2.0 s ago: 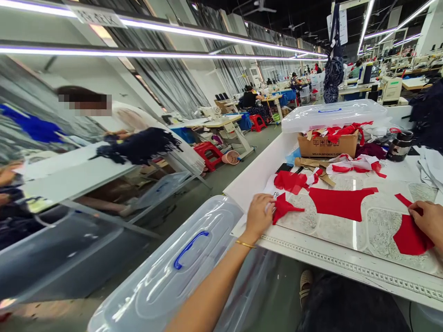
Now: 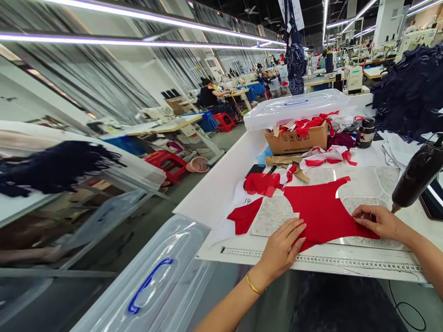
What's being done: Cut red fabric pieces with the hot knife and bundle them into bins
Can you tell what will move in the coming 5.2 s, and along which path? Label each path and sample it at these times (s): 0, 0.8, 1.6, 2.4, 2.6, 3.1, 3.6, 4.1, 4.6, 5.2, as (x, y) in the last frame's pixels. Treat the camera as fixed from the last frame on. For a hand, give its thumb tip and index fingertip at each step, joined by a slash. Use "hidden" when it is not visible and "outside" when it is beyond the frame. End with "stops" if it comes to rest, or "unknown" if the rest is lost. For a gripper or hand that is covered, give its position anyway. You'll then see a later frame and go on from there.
red fabric panel: (331, 222) (324, 230) stops
red fabric panel: hidden hidden (291, 177) (319, 196) (322, 205) (329, 202) (348, 180) (321, 194) (304, 200) (312, 217)
small white scrap: hidden hidden (283, 176) (309, 199) (312, 199) (300, 230) (269, 216) (248, 207) stops
left hand: (300, 238)/(308, 224) (311, 194)/(313, 186) (282, 171)/(282, 175) (316, 195)/(311, 192) (319, 206)/(315, 203) (314, 220)/(307, 222) (280, 214)/(279, 214) (306, 212)/(300, 191) (299, 191)/(301, 187) (245, 195)/(247, 201)
right hand: (355, 218)/(354, 219) (353, 185)/(344, 180) (349, 184)/(342, 181) (320, 191)/(320, 191) (319, 193)/(325, 201) (340, 173)/(341, 186) (352, 154)/(351, 166) (310, 180)/(318, 180) (316, 205)/(311, 198) (335, 204)/(327, 202)

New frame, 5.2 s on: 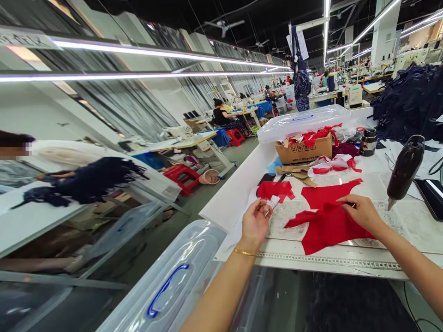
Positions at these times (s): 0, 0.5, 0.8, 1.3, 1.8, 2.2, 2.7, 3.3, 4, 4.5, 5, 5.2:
red fabric panel: (322, 218) (334, 215) (328, 197) (333, 231) (335, 229) (325, 203) (336, 232) (339, 229) (333, 229) stops
left hand: (262, 198)/(264, 203) (323, 222)/(333, 199) (302, 205)/(308, 201) (306, 233)/(308, 235) (311, 215)/(314, 217) (297, 207)/(300, 206) (314, 248)/(316, 248) (316, 236)/(321, 224) (312, 212)/(317, 206) (310, 202)/(314, 200) stops
right hand: (342, 205)/(335, 204) (347, 200)/(330, 198) (363, 200)/(346, 194) (371, 223)/(362, 215) (371, 218)/(363, 211) (373, 212)/(363, 206) (380, 226)/(373, 227) (386, 224)/(377, 223) (377, 219)/(365, 215) (354, 200)/(344, 198) (361, 187)/(352, 182) (361, 186)/(353, 181)

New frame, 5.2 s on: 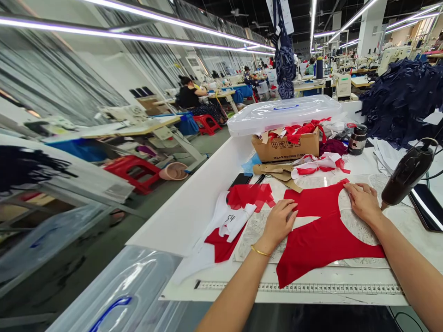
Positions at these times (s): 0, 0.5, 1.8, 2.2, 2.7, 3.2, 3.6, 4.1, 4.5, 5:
red fabric panel: (320, 244) (320, 244) (329, 240) (336, 240) stops
small white scrap: (236, 220) (236, 220) (236, 220) (236, 220) (236, 220) (236, 220) (236, 220) (236, 220) (236, 220) (247, 223)
left hand: (295, 210)/(299, 205) (296, 210)/(300, 206) (296, 228)/(296, 232) (306, 213)/(306, 214) (300, 209)/(304, 207) (286, 215)/(291, 211) (297, 232)/(298, 226) (320, 257)/(316, 247) (313, 262)/(313, 252) (252, 226)/(253, 218)
right hand: (352, 192)/(343, 185) (352, 191)/(345, 187) (341, 215)/(342, 219) (355, 198)/(355, 204) (354, 199)/(345, 199) (354, 198)/(344, 199) stops

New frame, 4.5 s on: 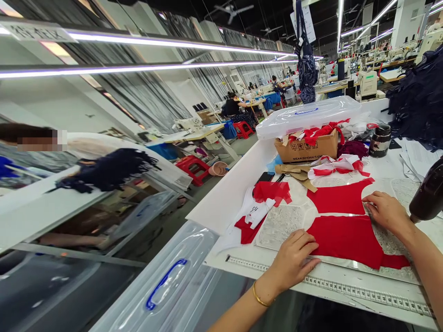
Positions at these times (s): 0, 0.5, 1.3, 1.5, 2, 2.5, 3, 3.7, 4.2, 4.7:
red fabric panel: (247, 231) (247, 231) (247, 231) (247, 231) (247, 231) (247, 231) (250, 227) (126, 279) hidden hidden
small white scrap: (259, 212) (266, 216) (269, 192) (283, 186) (325, 172) (334, 164) (335, 172) (335, 172) (335, 172) hidden
left hand: (320, 258)/(321, 249) (270, 218)/(271, 211) (273, 197)/(270, 200) (286, 190)/(285, 192) (322, 184)/(329, 182) (335, 178)/(338, 174) (257, 209)/(262, 208) (228, 199)/(227, 207) (236, 250)/(247, 237) (269, 286)/(257, 284)
right hand: (369, 202)/(362, 203) (367, 203)/(361, 204) (366, 203)/(360, 205) (365, 203)/(360, 205) (363, 204)/(357, 207) (364, 204)/(358, 206) (360, 205)/(357, 208) (350, 205)/(348, 203) (262, 265)/(268, 239) (299, 263)/(311, 247)

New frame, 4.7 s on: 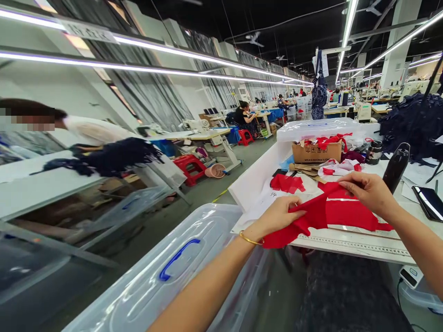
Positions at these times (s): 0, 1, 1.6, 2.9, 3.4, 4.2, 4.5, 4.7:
red fabric panel: (310, 214) (344, 216) (349, 236) (341, 207) (339, 203) (343, 173) (345, 182) (345, 182)
left hand: (310, 212)/(300, 216) (321, 215)/(311, 227) (318, 221)/(322, 214) (318, 200)/(311, 203) (316, 197)/(313, 199) (323, 178)/(318, 180) (326, 181)/(325, 182) (323, 182)/(324, 182)
right hand: (338, 182)/(338, 187) (378, 203)/(375, 210) (386, 236)/(378, 226) (374, 202)/(373, 205) (371, 202)/(371, 205) (377, 169)/(381, 173) (368, 174)/(369, 176) (369, 177)/(369, 178)

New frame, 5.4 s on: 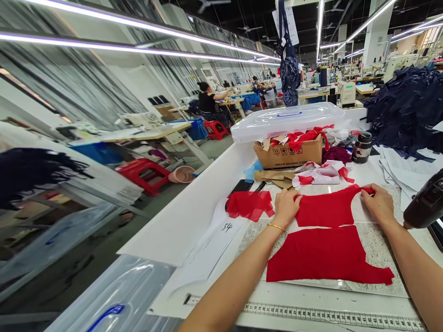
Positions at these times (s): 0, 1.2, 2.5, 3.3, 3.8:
left hand: (300, 196)/(301, 197) (297, 196)/(297, 199) (299, 202)/(299, 200) (286, 194)/(290, 189) (291, 202)/(288, 204)
right hand: (362, 191)/(361, 191) (355, 200)/(350, 198) (357, 213)/(358, 216) (354, 212)/(355, 216) (353, 212)/(354, 216)

